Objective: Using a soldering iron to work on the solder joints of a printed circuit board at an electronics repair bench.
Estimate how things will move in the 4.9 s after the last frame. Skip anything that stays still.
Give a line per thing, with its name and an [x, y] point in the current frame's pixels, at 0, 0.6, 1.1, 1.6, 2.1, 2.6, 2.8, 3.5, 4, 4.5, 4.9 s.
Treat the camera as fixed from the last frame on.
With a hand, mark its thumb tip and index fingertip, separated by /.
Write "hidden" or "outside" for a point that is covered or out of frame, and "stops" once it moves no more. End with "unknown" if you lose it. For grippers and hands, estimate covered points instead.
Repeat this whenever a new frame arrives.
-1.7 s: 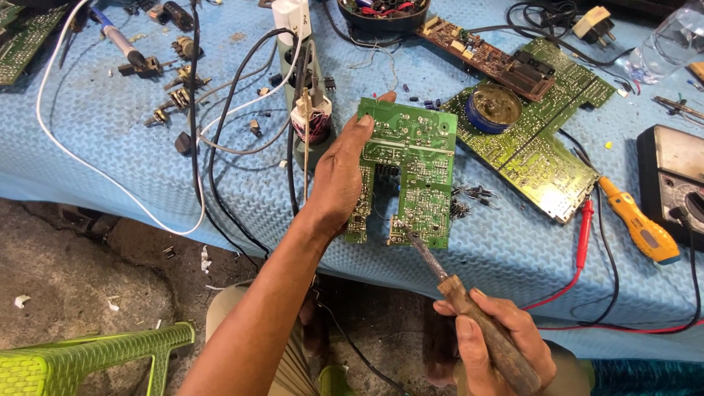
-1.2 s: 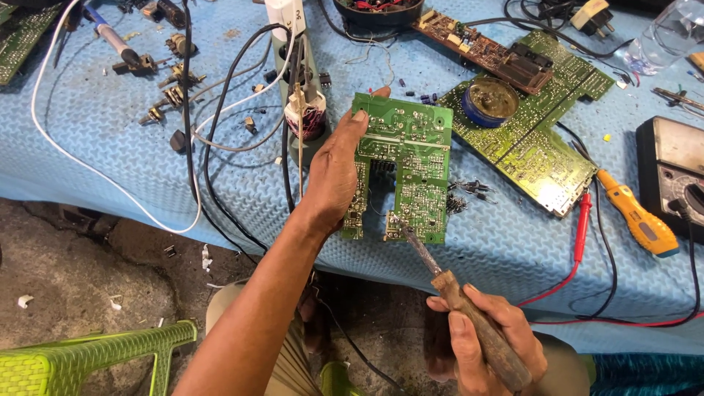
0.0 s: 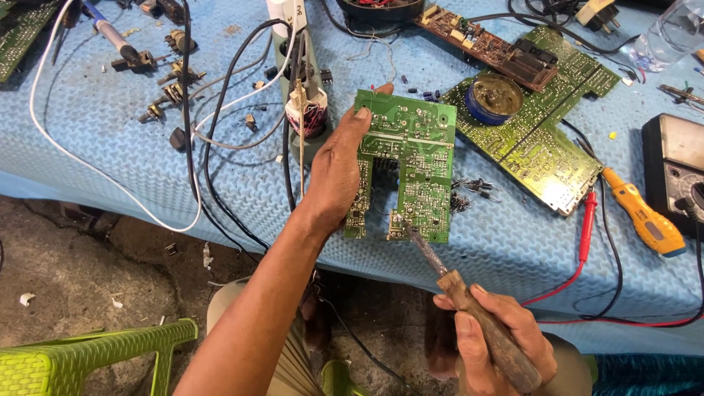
right hand: [466, 316]/[477, 295] [464, 317]/[478, 294] [461, 319]/[475, 297] [467, 319]/[477, 297] [468, 317]/[481, 294] [466, 317]/[480, 293] [468, 318]/[481, 296] [459, 324]/[476, 301] [443, 321]/[461, 308] [467, 316]/[489, 295] [465, 320]/[483, 296]

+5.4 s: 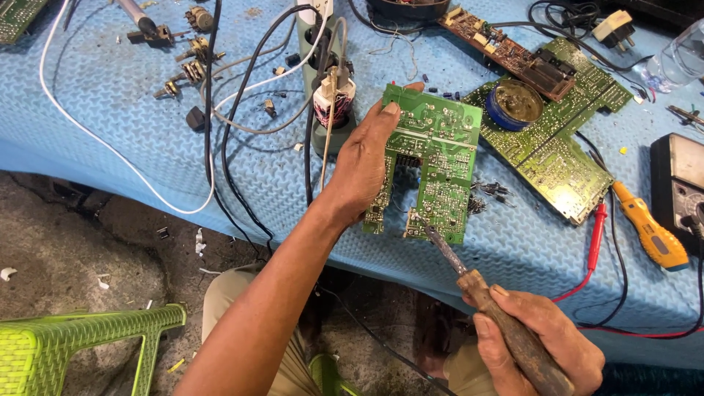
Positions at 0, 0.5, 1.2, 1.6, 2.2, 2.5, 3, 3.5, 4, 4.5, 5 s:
wooden-handled soldering iron: [488, 304] [489, 301] [490, 304] [489, 299] [471, 295] [469, 295] [516, 314] [502, 306] [496, 304] stops
left hand: [396, 110]/[421, 92] [394, 112]/[398, 93] [403, 119]/[380, 98] [409, 124]/[376, 99] [407, 124]/[391, 92] [411, 121]/[420, 93] [414, 122]/[418, 91] [407, 121]/[422, 93] [407, 117]/[420, 93] stops
right hand: [481, 317]/[503, 298] [480, 312]/[499, 294] [482, 316]/[503, 298] [480, 309]/[495, 292] [455, 305]/[464, 293] [445, 303]/[455, 293] [499, 328]/[525, 306] [491, 318]/[509, 295] [490, 312]/[502, 289] stops

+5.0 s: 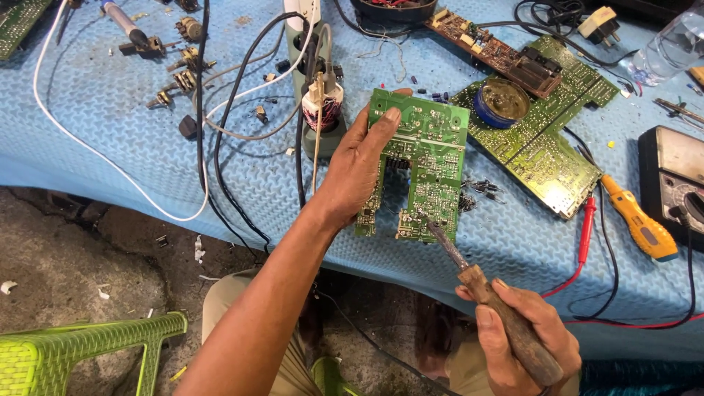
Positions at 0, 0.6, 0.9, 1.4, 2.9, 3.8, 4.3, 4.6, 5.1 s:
wooden-handled soldering iron: [488, 298] [490, 299] [489, 286] [461, 251] [527, 292] [478, 307] stops
left hand: [393, 117]/[402, 93] [388, 119]/[388, 98] [383, 113]/[408, 92] [381, 115]/[408, 94] [385, 113]/[396, 94] [387, 112]/[410, 94] stops
right hand: [482, 310]/[496, 287] [482, 310]/[497, 288] [479, 297]/[493, 276] [438, 257]/[447, 243] [511, 306]/[533, 277] [472, 322]/[486, 298] [468, 320]/[484, 297] [469, 321]/[485, 300] [472, 317]/[485, 294]

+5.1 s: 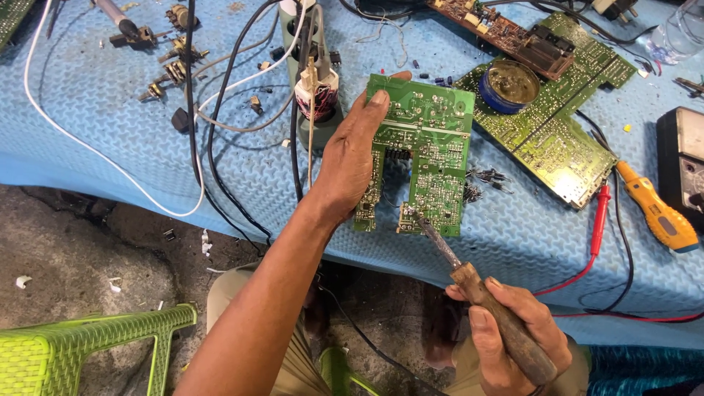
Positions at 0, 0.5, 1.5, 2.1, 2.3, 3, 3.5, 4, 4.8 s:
green notched circuit board: [416, 155] [416, 154] [416, 153] [408, 149] [417, 151] [398, 124] [371, 188] [358, 314] [351, 291]
wooden-handled soldering iron: [482, 297] [484, 299] [467, 276] [560, 297] [555, 298] [564, 324] [538, 334] stops
left hand: [382, 99]/[406, 77] [383, 100]/[404, 76] [382, 107]/[377, 89] [360, 98]/[357, 92] [368, 92]/[395, 65] [349, 91]/[364, 76] [318, 128]/[342, 136] [325, 258]/[293, 235] [328, 230]/[300, 206]
right hand: [476, 312]/[491, 288] [478, 313]/[491, 290] [446, 290]/[453, 266] [559, 314]/[577, 294] [552, 319]/[562, 292] [553, 338]/[583, 325] [528, 354]/[558, 329] [527, 351]/[542, 321] [542, 341]/[514, 324]

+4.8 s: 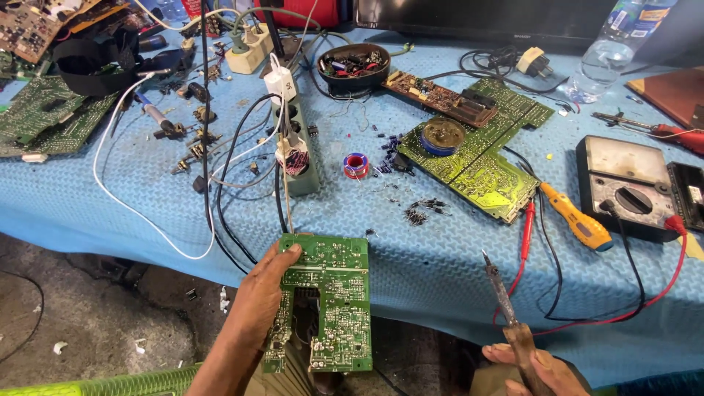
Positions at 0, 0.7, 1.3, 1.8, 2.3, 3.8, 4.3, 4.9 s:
green notched circuit board: [323, 301] [340, 276] [336, 276] [339, 256] [351, 260] [421, 267] [421, 265] [396, 242]
wooden-handled soldering iron: [524, 348] [516, 349] [520, 353] [517, 347] [528, 340] [572, 263] [566, 257] [565, 245]
left hand: [297, 248]/[285, 239] [319, 222]/[301, 211] [313, 220]/[295, 213] [316, 198]/[316, 201] [300, 205]/[337, 191] [337, 232]/[358, 242] [335, 228]/[354, 252] [321, 241]/[328, 217]
right hand: [526, 357]/[501, 344] [526, 357]/[490, 349] [520, 371]/[495, 348] [532, 351]/[491, 341] [523, 339]/[485, 340] [536, 280]/[589, 259] [533, 271]/[581, 252] [534, 258]/[577, 236]

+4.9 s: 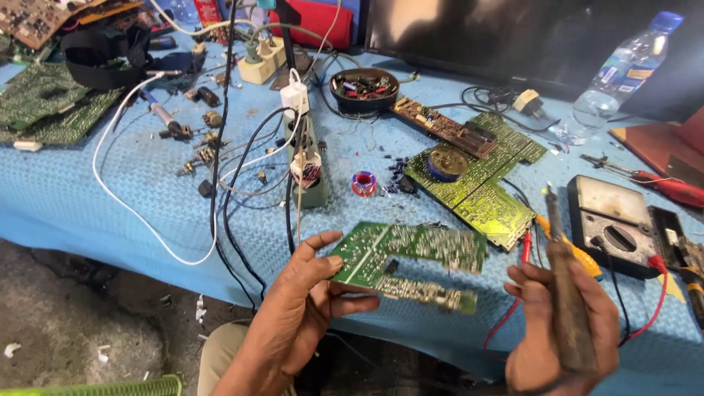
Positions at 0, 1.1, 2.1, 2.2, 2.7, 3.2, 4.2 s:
green notched circuit board: [405, 262] [346, 240] [346, 215] [340, 214] [367, 218] stops
wooden-handled soldering iron: [563, 275] [542, 344] [546, 351] [554, 336] [494, 190] [506, 234] [471, 332]
left hand: [335, 256]/[338, 232] [303, 264]/[301, 212] [312, 224]/[310, 196] [307, 224]/[311, 200] [327, 217]/[310, 198] [333, 212]/[329, 182] [338, 202]/[329, 176]
right hand: [534, 285]/[574, 268] [535, 384]/[554, 342] [536, 375]/[553, 343] [544, 358]/[565, 332] [481, 188]/[484, 175] [502, 234]/[511, 218] [471, 353]/[484, 336]

